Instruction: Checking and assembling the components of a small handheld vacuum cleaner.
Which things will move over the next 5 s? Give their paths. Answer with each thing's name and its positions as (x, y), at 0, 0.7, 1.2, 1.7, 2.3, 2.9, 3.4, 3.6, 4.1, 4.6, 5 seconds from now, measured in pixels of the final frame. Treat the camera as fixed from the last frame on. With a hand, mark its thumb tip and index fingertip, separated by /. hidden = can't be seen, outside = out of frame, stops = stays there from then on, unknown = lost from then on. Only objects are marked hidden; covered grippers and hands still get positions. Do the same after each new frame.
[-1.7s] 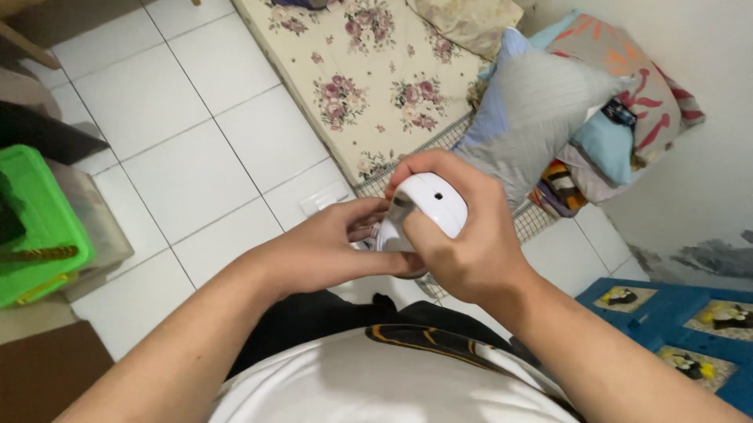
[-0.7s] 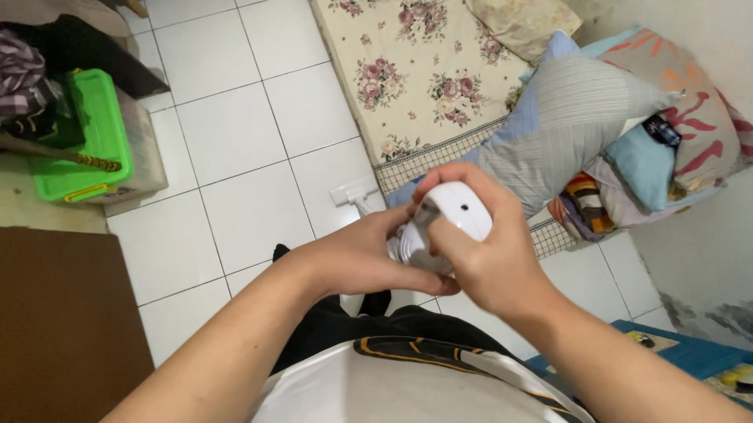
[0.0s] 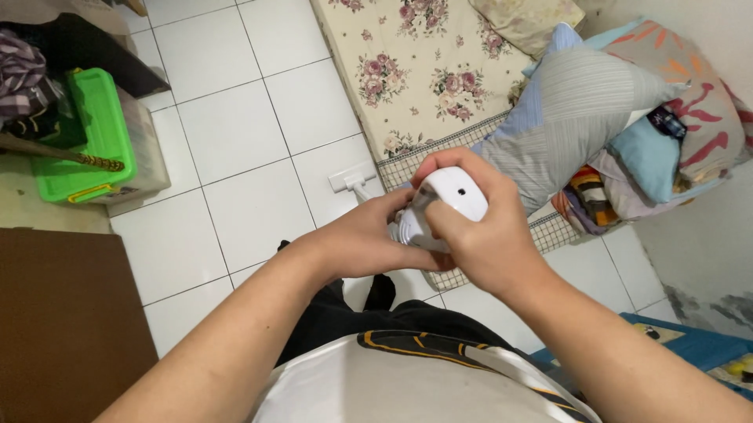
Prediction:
white stick vacuum cleaner: (416, 217) (415, 194) (411, 195) (410, 190) (428, 207) (421, 209) (425, 221) (428, 230) (428, 237) (438, 238) (450, 245)
left hand: (439, 270)/(433, 201) (431, 243)/(406, 181) (426, 240)/(402, 177) (422, 224)/(399, 177) (436, 236)/(416, 195) (434, 240)/(411, 195) (435, 255)/(416, 209) (441, 271)/(418, 214) (454, 278)/(414, 215) (457, 300)/(420, 224) (455, 287)/(409, 224)
right hand: (432, 205)/(422, 180) (443, 167)/(433, 142) (434, 172)/(427, 150) (440, 172)/(432, 149) (463, 188)/(454, 157) (450, 197)/(439, 167) (461, 199)/(447, 170) (466, 204)/(451, 174) (454, 215)/(441, 192) (467, 222)/(453, 192) (483, 226)/(467, 193)

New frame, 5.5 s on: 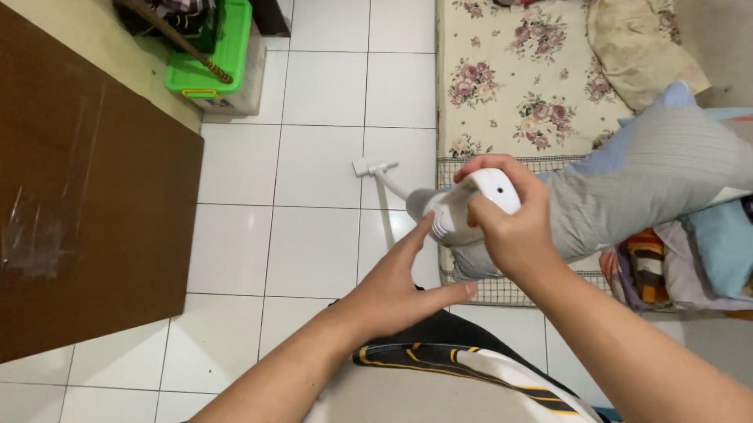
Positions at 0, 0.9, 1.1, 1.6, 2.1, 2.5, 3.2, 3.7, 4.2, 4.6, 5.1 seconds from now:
white stick vacuum cleaner: (446, 214) (413, 174) (408, 155) (371, 136) (360, 122) (374, 129) (367, 131) (366, 125) (373, 137) (376, 148) (372, 166)
left hand: (472, 294)/(425, 217) (443, 230)/(403, 166) (429, 213)/(396, 141) (383, 191)/(394, 134) (368, 178)/(379, 137) (370, 178)/(386, 140) (370, 175)/(377, 136) (364, 185)/(382, 139) (376, 192)/(384, 147) (389, 195)/(387, 146) (388, 210)/(388, 163)
right hand: (476, 201)/(467, 175) (431, 154)/(420, 129) (426, 137)/(419, 116) (368, 124)/(366, 95) (356, 108)/(393, 25) (357, 146)/(374, 87) (348, 145)/(363, 94) (344, 143)/(359, 91) (352, 157)/(362, 105) (360, 167)/(364, 118) (359, 186)/(363, 135)

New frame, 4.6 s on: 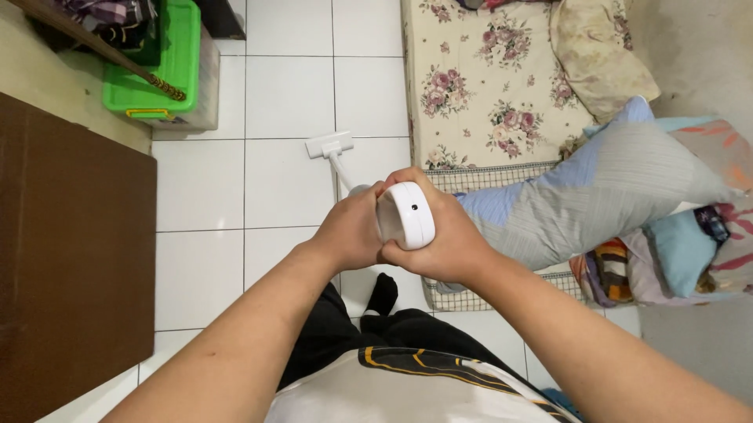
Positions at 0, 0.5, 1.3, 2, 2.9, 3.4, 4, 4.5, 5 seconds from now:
white stick vacuum cleaner: (392, 213) (391, 236) (422, 248) (410, 262) (362, 310) (349, 334) (335, 307) (328, 289) (312, 287)
left hand: (406, 257)/(395, 197) (408, 278)/(399, 218) (421, 303)/(421, 235) (410, 328)/(413, 250) (364, 363)/(356, 292) (345, 405)/(348, 317) (348, 372)/(336, 298) (356, 342)/(326, 272) (357, 319)/(315, 274)
right hand: (386, 249)/(385, 190) (388, 274)/(388, 214) (414, 284)/(418, 222) (409, 296)/(405, 231) (352, 354)/(355, 288) (350, 378)/(335, 307) (336, 359)/(313, 292) (332, 340)/(303, 279) (330, 328)/(272, 262)

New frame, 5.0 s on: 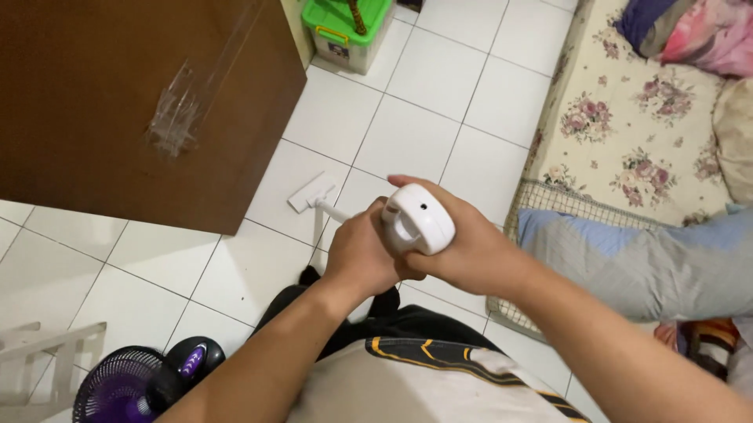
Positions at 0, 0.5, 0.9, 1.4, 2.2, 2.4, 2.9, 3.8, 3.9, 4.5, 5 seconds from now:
white stick vacuum cleaner: (402, 226) (420, 235) (397, 218) (382, 209) (384, 215) (386, 217) (397, 222) (390, 228) (388, 223) (375, 218) (390, 217)
left hand: (421, 274)/(401, 221) (450, 292)/(413, 212) (408, 264)/(382, 202) (403, 254)/(369, 197) (369, 242)/(367, 203) (363, 247)/(369, 211) (376, 258)/(381, 222) (388, 284)/(370, 225) (376, 270)/(367, 223) (376, 254)/(371, 221) (392, 260)/(389, 221)
right hand: (409, 260)/(388, 185) (414, 235)/(428, 185) (395, 214)/(396, 193) (387, 201)/(383, 179) (385, 207)/(373, 181) (392, 202)/(377, 179) (406, 197)/(393, 179) (401, 216)/(387, 193) (399, 208)/(384, 187) (375, 217)/(365, 186) (393, 201)/(380, 176)

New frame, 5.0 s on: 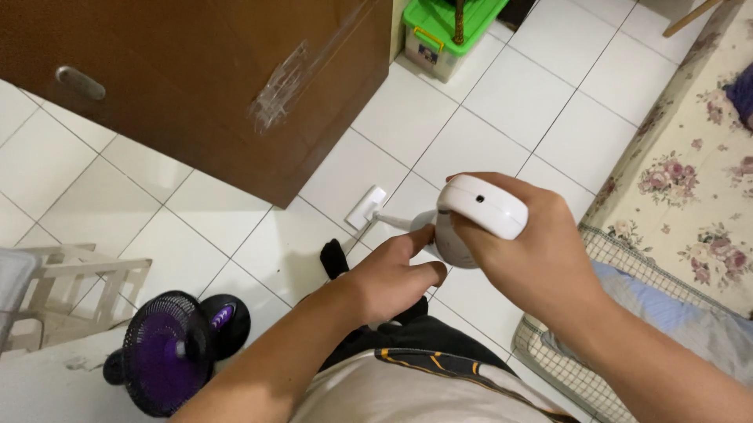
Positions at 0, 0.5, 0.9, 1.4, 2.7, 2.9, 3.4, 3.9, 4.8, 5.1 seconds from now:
white stick vacuum cleaner: (448, 231) (424, 224) (449, 228) (450, 233) (448, 179) (462, 170) (466, 174) (451, 191) (462, 205) (461, 213)
left hand: (441, 274)/(438, 233) (435, 283)/(407, 210) (452, 296)/(429, 216) (456, 307)/(429, 227) (442, 268)/(442, 200) (439, 266)/(442, 200) (444, 254)/(437, 191) (454, 225)/(444, 145) (473, 241)/(463, 171) (472, 247)/(472, 189)
right hand: (463, 217)/(451, 189) (438, 227)/(432, 192) (465, 224)/(464, 191) (452, 242)/(464, 196) (477, 188)/(462, 153) (494, 176)/(480, 144) (494, 179)/(478, 146) (466, 202)/(453, 168) (471, 212)/(461, 176) (474, 224)/(466, 187)

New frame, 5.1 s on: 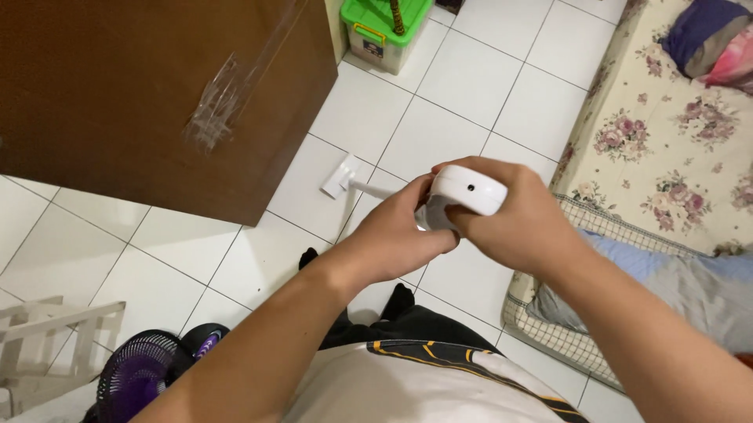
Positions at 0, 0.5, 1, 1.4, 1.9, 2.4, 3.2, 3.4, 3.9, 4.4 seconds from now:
white stick vacuum cleaner: (439, 206) (446, 219) (444, 248) (379, 271) (352, 300) (334, 313) (325, 295) (315, 294) (314, 293) (310, 301)
left hand: (453, 239)/(448, 180) (459, 266)/(460, 187) (437, 306)/(457, 216) (350, 319)/(404, 243) (316, 346)/(378, 267) (306, 353)/(368, 294) (312, 343)/(345, 282) (300, 343)/(343, 291) (284, 339)/(354, 299) (288, 343)/(347, 304)
right hand: (452, 216)/(440, 179) (455, 222)/(451, 190) (448, 257)/(445, 223) (381, 278)/(389, 243) (352, 307)/(369, 275) (335, 311)/(353, 284) (305, 279)/(337, 244) (316, 273)/(328, 261) (321, 269)/(333, 261) (313, 281)/(324, 273)

